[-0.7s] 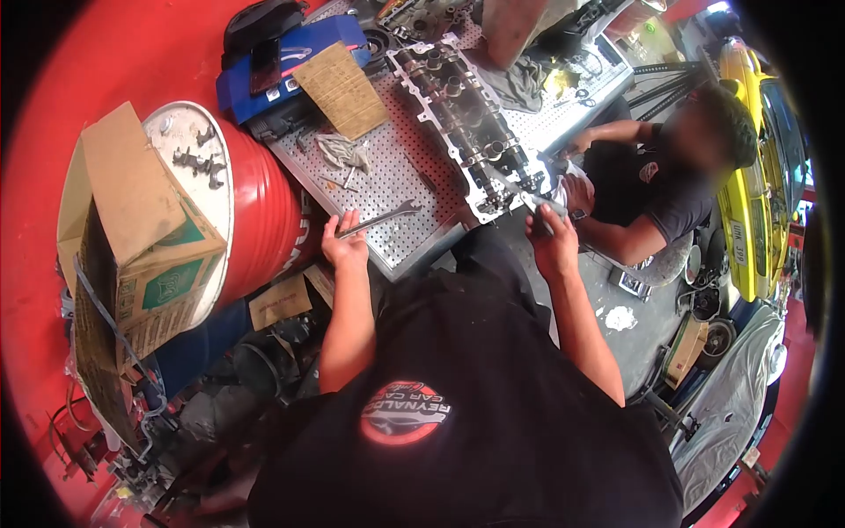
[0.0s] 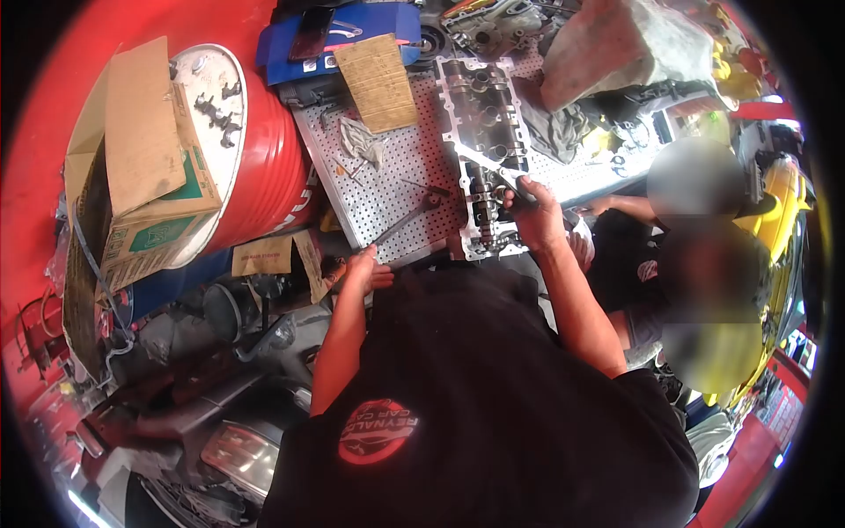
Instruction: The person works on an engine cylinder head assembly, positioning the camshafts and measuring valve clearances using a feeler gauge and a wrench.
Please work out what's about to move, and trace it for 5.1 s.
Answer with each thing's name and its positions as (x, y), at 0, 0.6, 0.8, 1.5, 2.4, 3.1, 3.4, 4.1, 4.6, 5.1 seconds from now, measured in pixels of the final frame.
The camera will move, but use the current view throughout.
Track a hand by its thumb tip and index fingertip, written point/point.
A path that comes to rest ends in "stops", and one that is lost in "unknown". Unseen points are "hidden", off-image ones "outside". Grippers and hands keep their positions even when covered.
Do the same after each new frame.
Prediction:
metal feeler gauge: (500, 170) (486, 159) (494, 165) (508, 132) (504, 131) (507, 131) (498, 132) (492, 130) stops
left hand: (372, 243)/(379, 260) (463, 160)/(457, 157) (448, 157)/(452, 165) (366, 286)/(375, 291) (379, 280)/(385, 287) (374, 283)/(379, 291) (380, 302)/(385, 311) (380, 293)/(384, 301) (417, 225)/(414, 231) (441, 231)/(434, 235)
right hand: (525, 181)/(523, 180) (510, 157)/(510, 153) (507, 166)/(507, 159) (521, 129)/(526, 130) (512, 128)/(521, 130) (518, 128)/(514, 126) (510, 145)/(507, 131) (501, 139)/(501, 133) stops

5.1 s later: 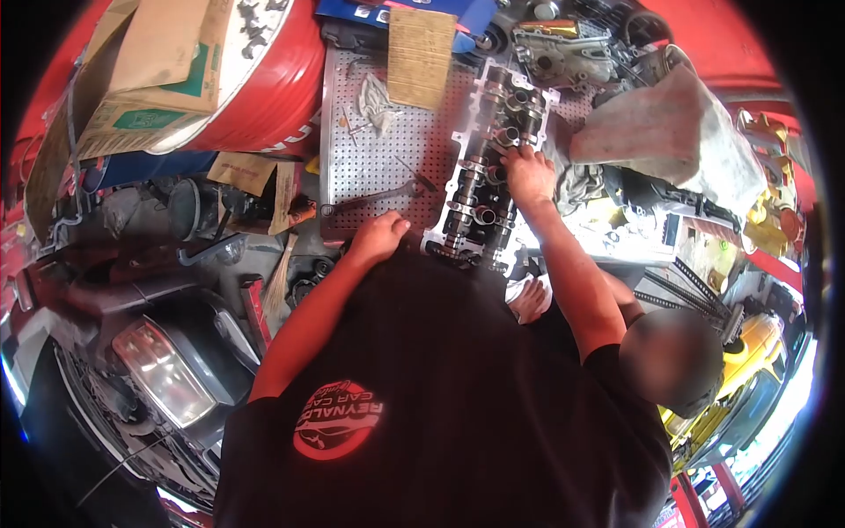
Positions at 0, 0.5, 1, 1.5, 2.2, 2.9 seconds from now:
left hand: (408, 223)/(400, 223) (397, 225)/(390, 224) (382, 235)/(373, 236) (381, 238)/(372, 240) stops

